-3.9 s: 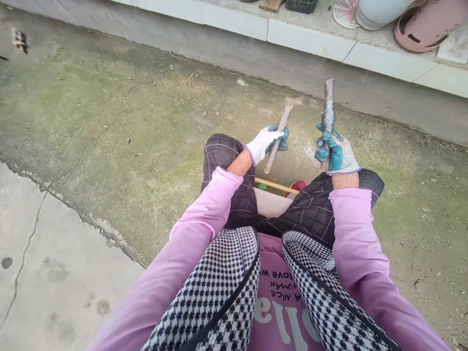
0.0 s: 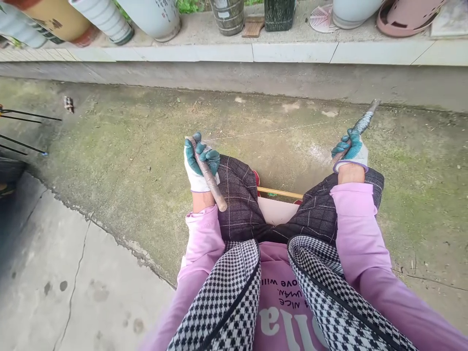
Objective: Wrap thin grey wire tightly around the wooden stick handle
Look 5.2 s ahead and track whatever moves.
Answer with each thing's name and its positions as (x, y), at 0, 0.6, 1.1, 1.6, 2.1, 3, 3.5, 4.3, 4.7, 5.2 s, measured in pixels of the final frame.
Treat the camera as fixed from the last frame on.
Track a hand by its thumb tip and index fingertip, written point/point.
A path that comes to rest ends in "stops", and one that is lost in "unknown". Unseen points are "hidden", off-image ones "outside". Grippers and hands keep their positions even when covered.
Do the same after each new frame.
wooden stick wrapped with grey wire: (360, 128) (419, 104) (317, 136) (287, 150) (288, 149) (282, 156) stops
bare wooden stick: (207, 174) (262, 156) (275, 164) (278, 168) (281, 167) (278, 173) (277, 183) (272, 183) (274, 180) (277, 179)
left hand: (185, 134)/(197, 138) (243, 141)/(244, 139) (276, 149)/(276, 137) (290, 154)/(284, 146) (282, 152)/(279, 146) (284, 153)/(284, 153) (279, 153)/(279, 155) (281, 156)/(282, 152) stops
right hand: (348, 132)/(351, 134) (400, 112)/(397, 111) (310, 148)/(314, 142) (285, 164)/(289, 162) (289, 161)/(291, 156) (282, 165)/(287, 169) (284, 164)/(286, 167) (282, 167)/(281, 166) (283, 168)/(286, 170) (283, 167)/(286, 168)

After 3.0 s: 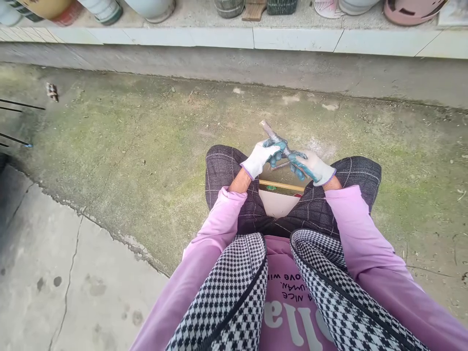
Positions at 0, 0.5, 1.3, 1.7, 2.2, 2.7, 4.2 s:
bare wooden stick: (279, 166) (278, 176) (272, 175) (275, 172) (278, 171) (273, 175) (272, 173)
left hand: (286, 145)/(285, 145) (280, 145)/(280, 147) (282, 148)/(283, 144) (285, 148)/(286, 145) (284, 150)/(285, 147) (285, 155)/(287, 145) (281, 150)/(282, 147)

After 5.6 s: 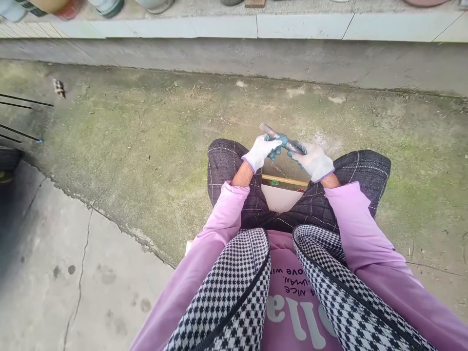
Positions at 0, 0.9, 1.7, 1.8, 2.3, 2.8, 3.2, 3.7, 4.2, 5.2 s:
wooden stick wrapped with grey wire: (285, 143) (284, 142) (284, 141) (285, 143) (286, 144) (284, 143) (285, 142) (285, 142) (287, 144) (298, 135)
right hand: (287, 156)/(288, 151) (286, 154)/(288, 152) (289, 155)/(288, 149) (289, 156)/(287, 155) (286, 156)/(286, 156) (288, 156)/(287, 148) (288, 156)/(288, 146) (289, 156)/(287, 149) (287, 157)/(287, 155) (296, 143)/(295, 144)

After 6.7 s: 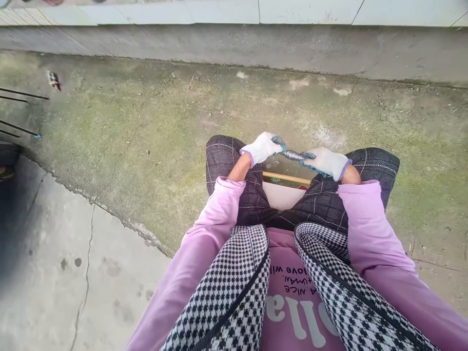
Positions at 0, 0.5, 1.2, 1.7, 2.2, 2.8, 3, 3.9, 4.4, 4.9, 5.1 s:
wooden stick wrapped with grey wire: (295, 156) (302, 135) (293, 166) (301, 141) (299, 157) (300, 138) (302, 138) (301, 149) (303, 135) (298, 161) (296, 161)
left hand: (282, 151)/(283, 152) (288, 141)/(289, 141) (283, 150)/(278, 151) (289, 144)/(288, 143) (283, 145)/(280, 143) (288, 146)/(289, 144) (287, 146)/(287, 143) (286, 148)/(289, 147) (287, 138)/(284, 138) (283, 147)/(279, 146) (283, 147)/(281, 147)
right hand: (301, 162)/(304, 166) (303, 148)/(301, 147) (300, 175)/(300, 174) (300, 153)/(304, 153) (305, 170)/(302, 165) (300, 152)/(304, 152) (302, 153)/(301, 150) (303, 157)/(303, 158) (303, 153)/(299, 147) (304, 174)/(299, 167) (302, 171)/(299, 169)

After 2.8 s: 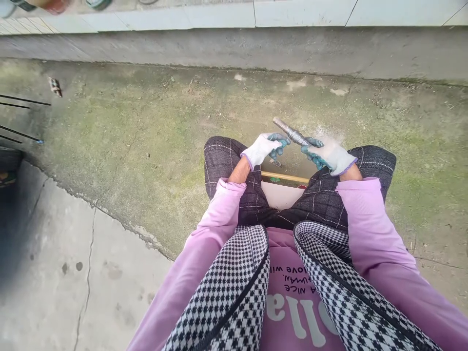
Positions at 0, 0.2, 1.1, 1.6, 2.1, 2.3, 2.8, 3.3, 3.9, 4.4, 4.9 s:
wooden stick wrapped with grey wire: (298, 137) (299, 137) (299, 148) (300, 135) (296, 161) (295, 161) (302, 134) (296, 161) (299, 143) (298, 152) (294, 159)
left hand: (285, 146)/(287, 144) (285, 146)/(285, 143) (284, 148)/(287, 147) (285, 138)/(282, 138) (281, 147)/(277, 146) (281, 147)/(279, 147) (288, 144)/(288, 142) (284, 146)/(278, 145) (289, 146)/(286, 145) (287, 147)/(284, 146) (282, 147)/(283, 149)
right hand: (298, 151)/(302, 151) (299, 152)/(299, 149) (302, 157)/(301, 157) (301, 152)/(297, 146) (302, 173)/(298, 167) (301, 171)/(297, 168) (299, 151)/(300, 146) (303, 174)/(299, 169) (303, 155)/(304, 155) (305, 169)/(299, 161) (303, 168)/(300, 166)

